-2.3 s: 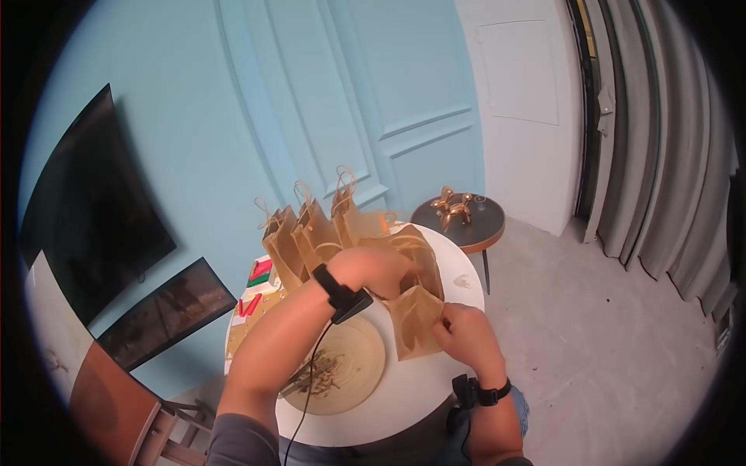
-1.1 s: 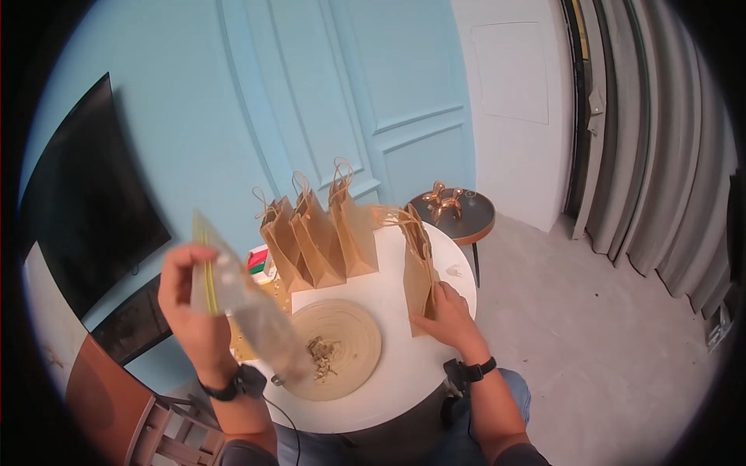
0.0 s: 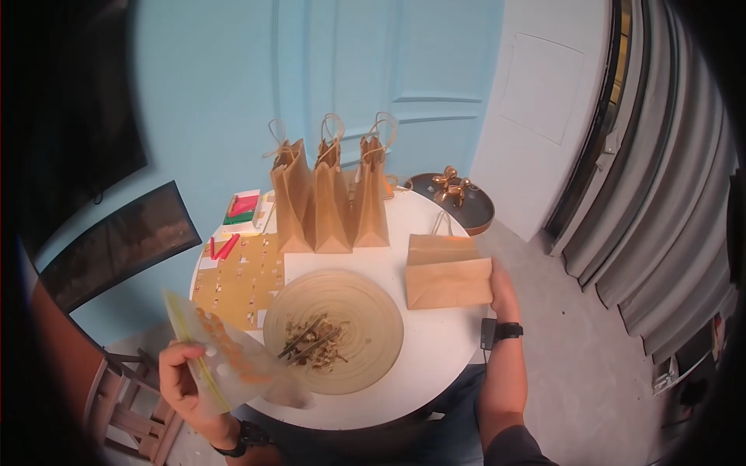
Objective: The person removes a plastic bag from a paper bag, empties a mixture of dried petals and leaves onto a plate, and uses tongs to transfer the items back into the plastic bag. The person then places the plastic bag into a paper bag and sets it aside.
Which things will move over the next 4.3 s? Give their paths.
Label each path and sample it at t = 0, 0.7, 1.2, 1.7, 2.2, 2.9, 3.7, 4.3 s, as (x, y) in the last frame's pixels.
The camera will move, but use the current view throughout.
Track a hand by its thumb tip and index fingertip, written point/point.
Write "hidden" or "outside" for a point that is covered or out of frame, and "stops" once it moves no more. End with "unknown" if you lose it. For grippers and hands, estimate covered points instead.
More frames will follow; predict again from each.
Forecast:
brown paper bag: (448, 273) (434, 262) (425, 267) stops
zip bag with orange pattern: (233, 359) (250, 368) (303, 396) (348, 401) (338, 417) (322, 402) (415, 262) (357, 299)
metal tongs: (303, 339) (303, 339) (303, 339) (303, 339) (303, 339) (303, 339) (300, 335) (268, 313)
left hand: (210, 367)/(193, 350) (214, 385)/(234, 367) (318, 407)/(306, 387) (338, 402)/(323, 382) (325, 437)/(331, 424) (238, 376)/(217, 363) (297, 345)/(280, 330) (255, 337)/(240, 329)
right hand: (489, 258)/(475, 263) (442, 286)/(445, 276) (366, 400)/(347, 372) (381, 413)/(376, 403) (404, 384)/(378, 352) (373, 378)/(350, 340) (458, 293)/(445, 266) (380, 296)/(374, 281)

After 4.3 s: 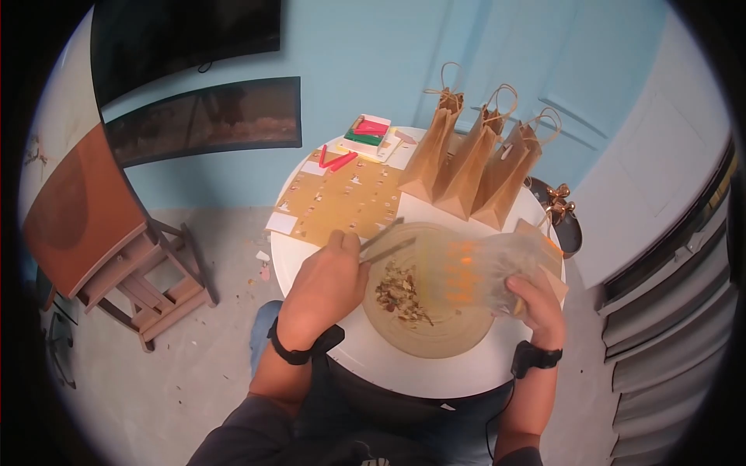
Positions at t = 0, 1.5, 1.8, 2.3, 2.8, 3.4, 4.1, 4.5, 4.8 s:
zip bag with orange pattern: (480, 270) (504, 262) (515, 264) (490, 251) (477, 263) (443, 280) (336, 207) stops
metal tongs: (379, 246) (408, 267) hidden hidden hidden hidden (391, 289) stops
left hand: (365, 267)/(352, 251) (394, 276)/(384, 264) (402, 284)/(393, 263) (440, 255)/(448, 246) (416, 241)/(418, 245) (377, 225)/(376, 226) (285, 187)/(287, 186) (282, 193)/(278, 187) (284, 195)/(282, 187)
right hand: (509, 278)/(500, 261) (520, 240)/(519, 237) (541, 241)/(535, 239) (535, 284)/(531, 255) (552, 263)/(544, 247) (523, 270)/(520, 261) (346, 232)/(352, 234) (433, 172)/(439, 178) (520, 160)/(545, 170)

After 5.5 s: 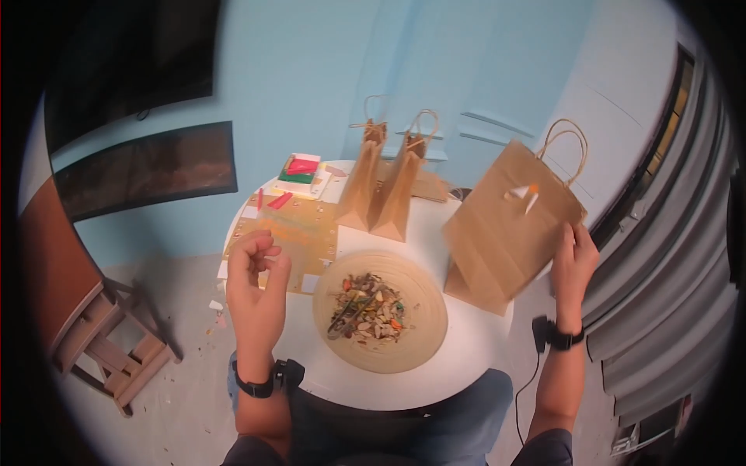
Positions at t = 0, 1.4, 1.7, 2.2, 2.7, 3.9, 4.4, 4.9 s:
brown paper bag with sticker: (513, 224) (505, 340) (525, 345) (524, 347) (522, 347) (477, 363) (485, 344) (477, 269)
zip bag with orange and white dots: hidden hidden hidden hidden hidden (441, 267) (404, 317) (378, 364)
left hand: (283, 260)/(270, 239) (499, 343)/(496, 338) (529, 320)/(527, 315) (514, 339)/(522, 332) (509, 328)/(509, 326) (465, 204)/(438, 136) (392, 268)/(364, 208) (356, 338)/(329, 307)
right hand: (567, 225)/(564, 232) (523, 380)/(529, 373) (524, 380)/(529, 375) (524, 380)/(528, 374) (530, 380)/(534, 373) (498, 398)/(503, 372) (524, 368)/(527, 358) (509, 280)/(508, 280)

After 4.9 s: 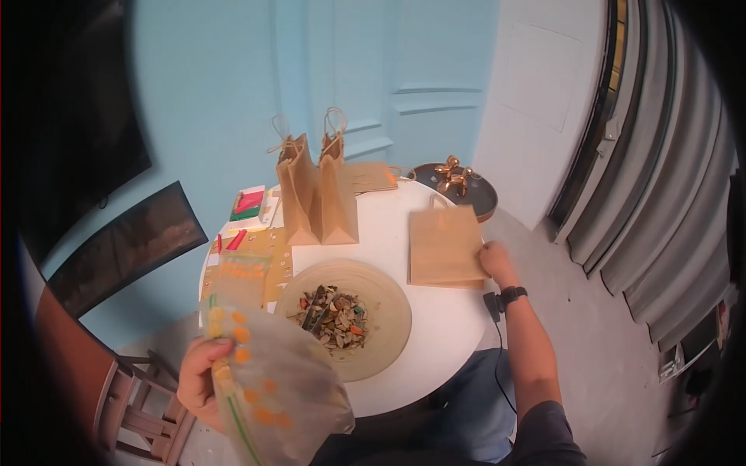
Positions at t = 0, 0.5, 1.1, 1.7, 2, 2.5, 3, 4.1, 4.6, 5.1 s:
brown paper bag with sticker: (445, 246) (435, 249) (434, 255) stops
zip bag with orange and white dots: (277, 384) (271, 385) (323, 396) (351, 405) (365, 403) (355, 391) (406, 361) (375, 294) (338, 303) (327, 297)
metal tongs: (315, 310) (315, 310) (315, 310) (315, 310) (315, 310) (315, 310) hidden (305, 312) (286, 295) (289, 284)
left hand: (248, 363)/(220, 340) (273, 390)/(289, 368) (359, 392)/(339, 367) (354, 387)/(349, 362) (369, 387)/(352, 388) (322, 379)/(323, 372) (355, 300)/(357, 292) (302, 322)/(288, 322) (278, 315)/(270, 318) (290, 305)/(280, 300)
right hand: (482, 247)/(482, 247) (458, 238)/(461, 239) (371, 383)/(349, 362) (398, 396)/(373, 388) (397, 395)/(376, 384) (413, 386)/(395, 378) (465, 299)/(403, 250) (410, 264)/(405, 260) (362, 267)/(375, 264) (343, 263)/(368, 244)

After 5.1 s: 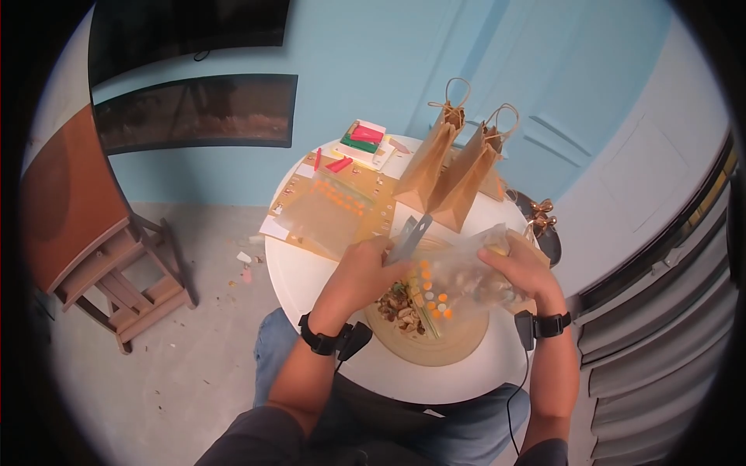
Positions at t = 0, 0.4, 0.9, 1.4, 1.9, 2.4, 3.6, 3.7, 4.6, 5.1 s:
zip bag with orange and white dots: (464, 280) (465, 272) (490, 260) (484, 266) (493, 274) (511, 226) (332, 224) (328, 219) stops
metal tongs: (406, 242) (408, 238) (404, 239) (409, 258) (418, 252) (378, 208) (285, 191) (284, 189) (390, 251) hidden
left hand: (407, 266)/(390, 253) (408, 261)/(389, 250) (404, 261)/(385, 249) (404, 278)/(388, 262) (411, 277)/(394, 263) (374, 238)/(358, 220) (286, 224)/(272, 207) (286, 223)/(273, 205) (384, 272)/(370, 257) (414, 293)/(396, 272)
right hand: (478, 253)/(491, 245) (473, 243)/(499, 233) (501, 228)/(524, 211) (503, 241)/(520, 240) (524, 244)/(524, 255) (546, 202)/(545, 214) (300, 213)/(313, 181) (299, 227)/(314, 193) (419, 228)/(426, 190) (473, 262)/(479, 232)

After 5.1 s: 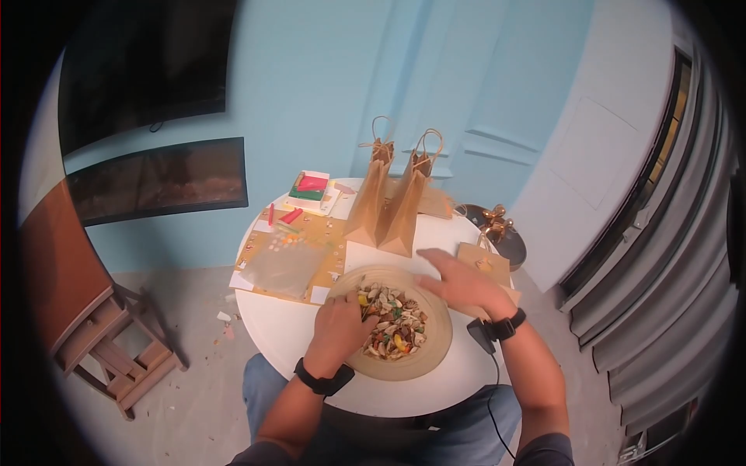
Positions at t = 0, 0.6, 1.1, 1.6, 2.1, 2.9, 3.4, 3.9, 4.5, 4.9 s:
brown paper bag: (407, 207) (414, 196) (540, 289) (534, 350) (529, 358) (503, 342) (526, 329) (521, 334) (453, 356) (442, 366)
zip bag with orange pattern: hidden hidden hidden hidden hidden (558, 279) (538, 275) (491, 271) (474, 278) (462, 284)
left hand: (372, 318)/(353, 303) (381, 311)/(365, 292) (487, 406)/(508, 357) (532, 327)/(535, 315) (518, 339)/(511, 343) (581, 195)/(587, 188) (528, 218)/(542, 215) (475, 208)/(493, 209) (456, 220)/(475, 223) (443, 226)/(463, 228)
right hand: (416, 279)/(420, 252) (435, 185)/(435, 189) (568, 301)/(571, 320) (531, 385)/(534, 387) (531, 390)/(534, 386) (467, 398)/(491, 375) (476, 370)/(534, 347) (487, 374)/(502, 358) (460, 401)/(472, 382) (459, 410)/(465, 390)

